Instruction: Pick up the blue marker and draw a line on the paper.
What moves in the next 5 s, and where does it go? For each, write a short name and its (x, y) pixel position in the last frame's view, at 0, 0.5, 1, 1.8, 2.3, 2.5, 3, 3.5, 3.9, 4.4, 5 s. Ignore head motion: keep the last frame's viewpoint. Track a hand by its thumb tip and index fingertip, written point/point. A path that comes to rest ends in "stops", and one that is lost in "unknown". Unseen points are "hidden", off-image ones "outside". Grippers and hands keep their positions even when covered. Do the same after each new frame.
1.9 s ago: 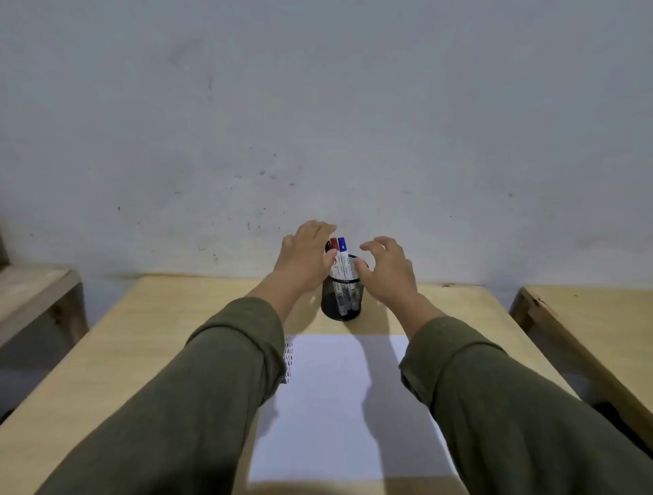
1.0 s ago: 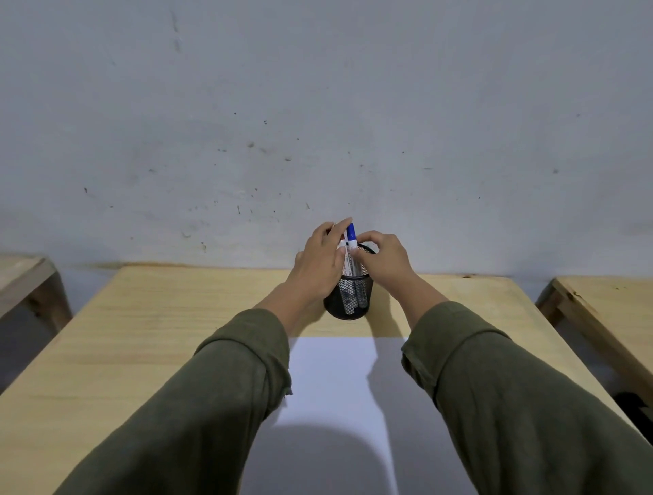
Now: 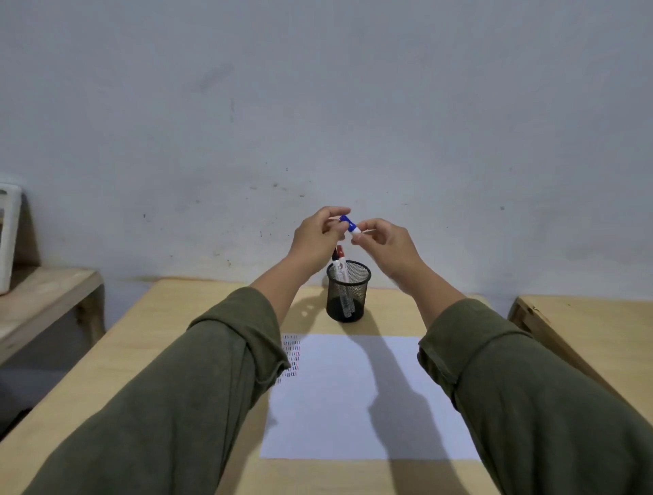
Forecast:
blue marker: (356, 232) (325, 253) (381, 249) (355, 314) (332, 351) (329, 360) (323, 366) (323, 365) (324, 363) (340, 338) (354, 298)
blue marker cap: (347, 223) (286, 247) (327, 247) (255, 329) (262, 351) (262, 351) (262, 351) (262, 351) (262, 351) (262, 344) (301, 297)
left hand: (344, 221)/(351, 212) (292, 241)/(296, 237) (327, 243)/(333, 245) (258, 331)/(260, 331) (269, 357)/(254, 343) (273, 376)/(250, 355) (275, 383)/(248, 351) (275, 384)/(248, 350) (275, 384)/(249, 353) (266, 344)/(271, 340) (290, 293)/(296, 289)
right hand: (353, 236)/(352, 231) (358, 257)/(361, 256) (353, 240)/(349, 243) (332, 308)/(332, 307) (304, 348)/(305, 351) (302, 365)/(301, 362) (299, 373)/(296, 374) (299, 372)/(295, 372) (300, 370)/(296, 371) (313, 330)/(309, 335) (326, 291)/(328, 297)

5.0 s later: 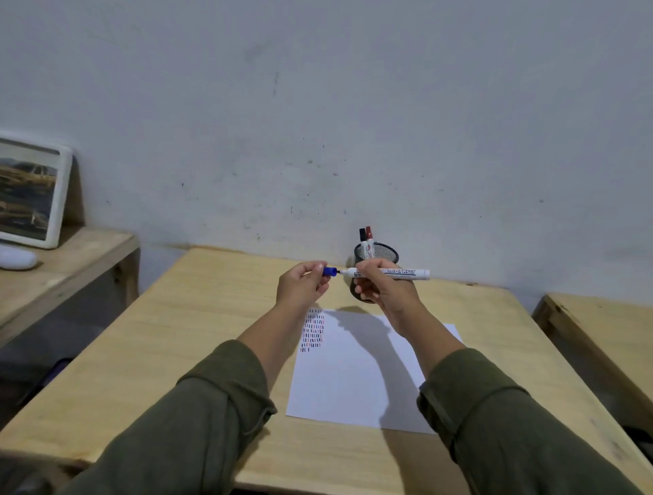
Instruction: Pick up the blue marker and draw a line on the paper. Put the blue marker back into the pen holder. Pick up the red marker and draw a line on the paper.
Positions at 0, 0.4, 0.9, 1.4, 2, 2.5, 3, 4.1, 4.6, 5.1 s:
blue marker: (387, 274) (385, 271) (392, 272) (386, 250) (397, 214) (383, 246) (375, 259) stops
red marker: (371, 253) (371, 253) (371, 253) (371, 253) (371, 253) (371, 253) (371, 253) (405, 232) (395, 204) (424, 213)
blue marker cap: (330, 272) (342, 270) (347, 269) (351, 227) (401, 189) (382, 226) (371, 233) stops
red marker cap: (368, 233) (368, 233) (368, 233) (368, 233) (368, 233) (368, 233) (368, 233) (390, 201) (351, 198) (371, 208)
left hand: (320, 266)/(326, 264) (336, 264)/(339, 265) (340, 265)/(344, 263) (344, 226)/(350, 220) (372, 247)/(354, 227) (372, 249)/(365, 240) (370, 250)/(364, 240) (391, 188)/(395, 185) (343, 190)/(344, 188) (365, 199)/(375, 203)
right hand: (357, 266)/(359, 272) (357, 265)/(359, 269) (361, 264)/(365, 270) (395, 227)/(365, 232) (382, 222)/(402, 174) (376, 246)/(378, 219) (375, 247)/(371, 222) (389, 205)/(405, 180) (404, 200)/(418, 184) (387, 204)/(382, 204)

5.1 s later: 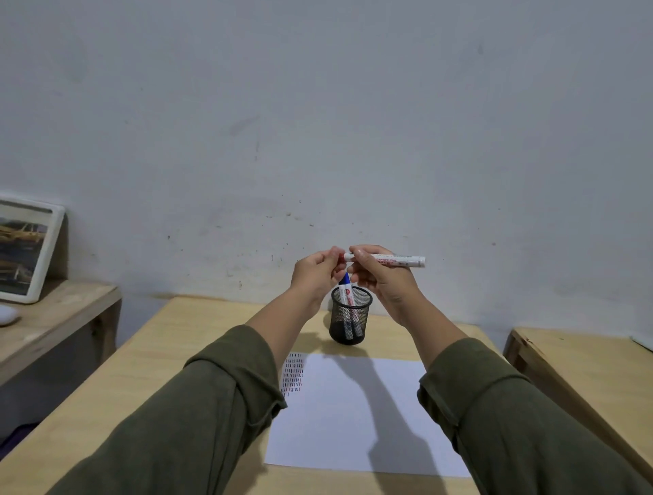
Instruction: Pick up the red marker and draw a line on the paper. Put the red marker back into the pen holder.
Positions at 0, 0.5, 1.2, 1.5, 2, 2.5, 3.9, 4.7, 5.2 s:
red marker: (386, 260) (378, 275) (369, 306) (354, 336) (338, 365) (331, 371) (345, 350) (372, 300) (376, 296)
red marker cap: (341, 257) (335, 277) (292, 306) (262, 345) (262, 370) (269, 370) hidden (326, 298) (333, 294)
left hand: (336, 249)/(345, 252) (331, 269)/(339, 279) (289, 295)/(291, 304) (272, 345)/(274, 341) (271, 371)/(272, 369) (283, 390)/(260, 373) (271, 350)/(277, 344) (318, 295)/(322, 291) (330, 286)/(333, 289)
right hand: (353, 254)/(349, 253) (348, 274)/(343, 275) (341, 298)/(336, 305) (326, 330)/(322, 335) (308, 372)/(307, 369) (303, 379)/(302, 383) (320, 347)/(315, 350) (347, 293)/(346, 295) (350, 292)/(345, 293)

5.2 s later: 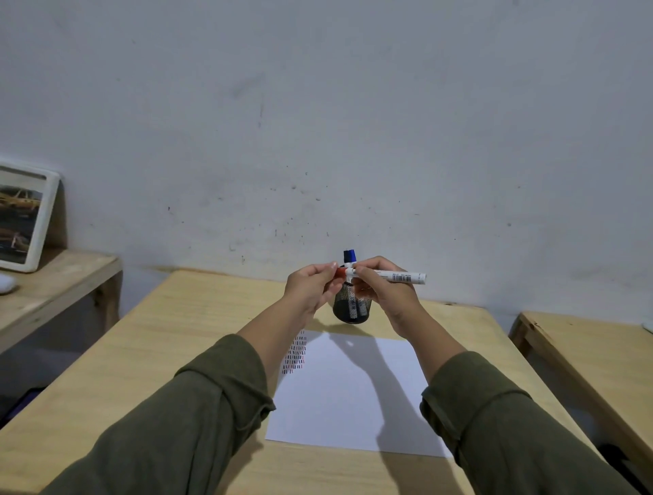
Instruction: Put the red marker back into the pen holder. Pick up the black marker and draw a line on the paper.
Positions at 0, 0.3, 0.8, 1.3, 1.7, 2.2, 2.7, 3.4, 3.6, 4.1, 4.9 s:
red marker: (385, 276) (388, 276) (347, 273) (362, 260) (368, 238) (362, 262) (358, 277) stops
black marker: (349, 288) (349, 288) (349, 288) (349, 288) (349, 288) (349, 288) (349, 288) (356, 264) (365, 248) (348, 245) (365, 280)
red marker cap: (340, 272) (342, 272) (312, 257) (362, 229) (372, 212) (363, 244) (357, 255) stops
black marker cap: (347, 256) (347, 256) (347, 256) (347, 256) (347, 256) (347, 256) (347, 256) (364, 244) (361, 224) (316, 229) (317, 281)
left hand: (336, 263)/(339, 267) (338, 261)/(340, 265) (307, 253)/(309, 245) (340, 243)/(340, 234) (348, 265)/(334, 247) (350, 274)/(342, 256) (349, 276)/(346, 263) (349, 253)/(341, 246) (360, 226)/(358, 218) (323, 230)/(323, 228) (312, 265)/(319, 286)
right hand: (357, 270)/(352, 272) (359, 265)/(361, 272) (354, 268)/(336, 263) (353, 266)/(367, 219) (366, 241)/(375, 198) (361, 266)/(359, 234) (357, 268)/(347, 241) (360, 255)/(369, 232) (361, 235)/(375, 214) (361, 252)/(367, 253) (339, 271)/(331, 276)

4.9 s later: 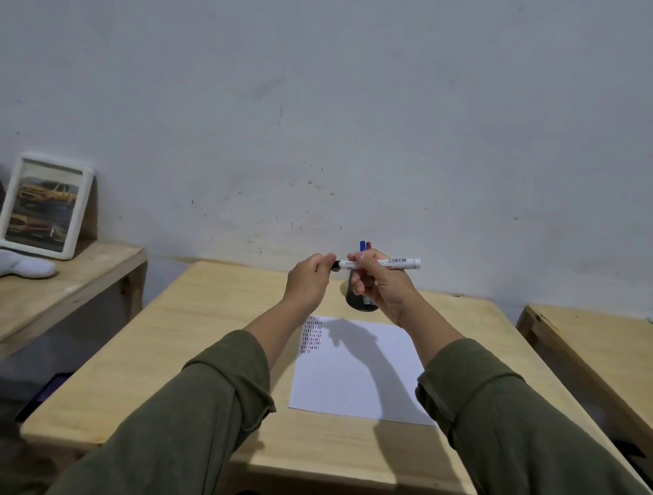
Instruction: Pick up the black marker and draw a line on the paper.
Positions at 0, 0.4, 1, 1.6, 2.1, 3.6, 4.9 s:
black marker: (380, 264) (375, 277) (372, 293) (367, 301) (353, 331) (360, 320) (387, 271)
black marker cap: (335, 265) (301, 280) (287, 305) (286, 314) (286, 314) (285, 313) (344, 272)
left hand: (330, 251)/(337, 271) (296, 268)/(306, 289) (291, 310)/(294, 303) (295, 319)/(278, 298) (304, 361)/(286, 319) (288, 315)/(289, 294) (337, 265)/(338, 263)
right hand: (355, 256)/(348, 260) (353, 271)/(348, 272) (352, 290)/(347, 290) (347, 298)/(342, 298) (329, 333)/(327, 333) (336, 320)/(335, 322) (364, 265)/(365, 267)

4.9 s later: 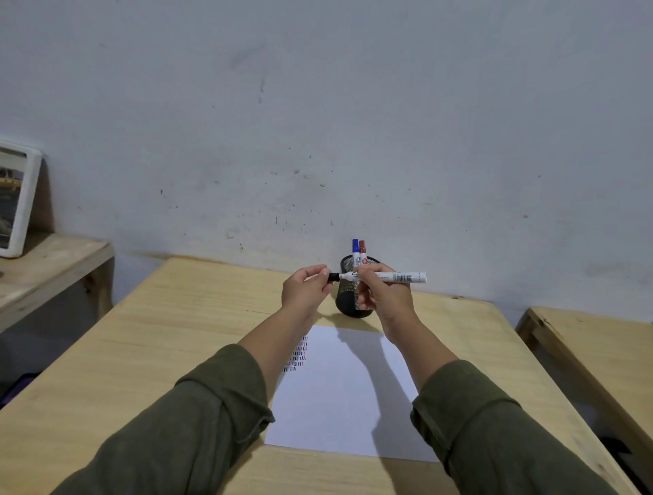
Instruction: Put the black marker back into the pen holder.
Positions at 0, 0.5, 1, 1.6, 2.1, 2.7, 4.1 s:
black marker: (383, 278) (388, 272) (399, 276) (367, 267) (371, 245) (370, 248) (366, 269)
black marker cap: (334, 277) (341, 274) (351, 272) (330, 257) (363, 213) (369, 226) (364, 244)
left hand: (326, 270)/(327, 267) (339, 266)/(341, 270) (349, 267)/(346, 266) (327, 253)/(326, 245) (354, 236)/(348, 223) (355, 266)/(346, 250) (353, 260)/(340, 249)
right hand: (357, 271)/(357, 274) (360, 271)/(360, 272) (367, 266)/(370, 271) (371, 259)/(355, 256) (365, 242)/(378, 214) (372, 252)/(368, 214) (381, 256)/(386, 233)

